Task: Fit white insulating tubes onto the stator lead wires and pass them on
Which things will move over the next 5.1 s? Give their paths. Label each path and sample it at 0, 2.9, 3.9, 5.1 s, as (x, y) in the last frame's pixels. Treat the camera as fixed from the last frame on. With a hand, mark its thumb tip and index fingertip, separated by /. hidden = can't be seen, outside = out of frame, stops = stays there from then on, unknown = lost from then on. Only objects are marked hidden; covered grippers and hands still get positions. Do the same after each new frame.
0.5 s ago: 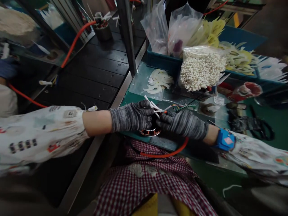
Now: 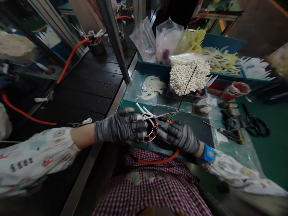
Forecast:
stator with orange cable and white-sleeved leads: (147, 128) hidden (147, 136) (159, 137)

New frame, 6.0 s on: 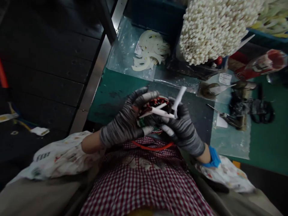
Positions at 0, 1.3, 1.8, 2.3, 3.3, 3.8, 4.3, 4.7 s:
stator with orange cable and white-sleeved leads: (156, 114) (144, 102) (145, 103) (145, 103) (143, 104) stops
left hand: (152, 122)/(157, 95) (139, 114)/(146, 115) (150, 120)/(148, 116) (153, 121)/(148, 115) (152, 120)/(151, 113) (150, 120)/(152, 114) (151, 117)/(150, 115) (131, 113)/(144, 114)
right hand: (158, 123)/(155, 111) (268, 74)/(267, 76) unknown

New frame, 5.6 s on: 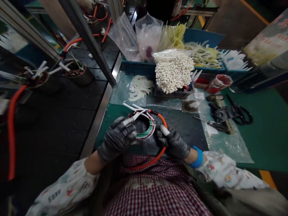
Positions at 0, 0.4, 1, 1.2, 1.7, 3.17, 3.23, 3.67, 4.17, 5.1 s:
small white glue bottle: (194, 105) (194, 105) (194, 105) (194, 105) (194, 105) (194, 105) (194, 105) (194, 105) (194, 106) (164, 154)
left hand: (140, 135)/(137, 134) (145, 134)/(144, 132) (143, 133)/(144, 133) (144, 134)/(144, 133) (146, 136)/(144, 134) (146, 137)/(146, 134) (146, 137)/(146, 134) (147, 137)/(146, 135) (134, 121)/(137, 110) unknown

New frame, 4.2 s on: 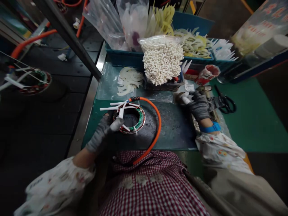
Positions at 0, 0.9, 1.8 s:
stator with orange cable and white-sleeved leads: (131, 118) hidden (148, 129)
small white glue bottle: (184, 98) (155, 147) (167, 140)
right hand: (182, 97)/(186, 96) (151, 150)/(148, 143) (159, 139)/(163, 140)

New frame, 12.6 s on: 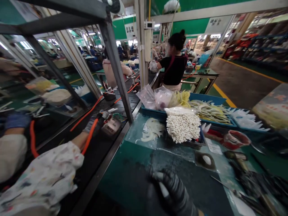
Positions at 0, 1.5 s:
right hand: (164, 181)/(155, 177) (155, 190)/(149, 181)

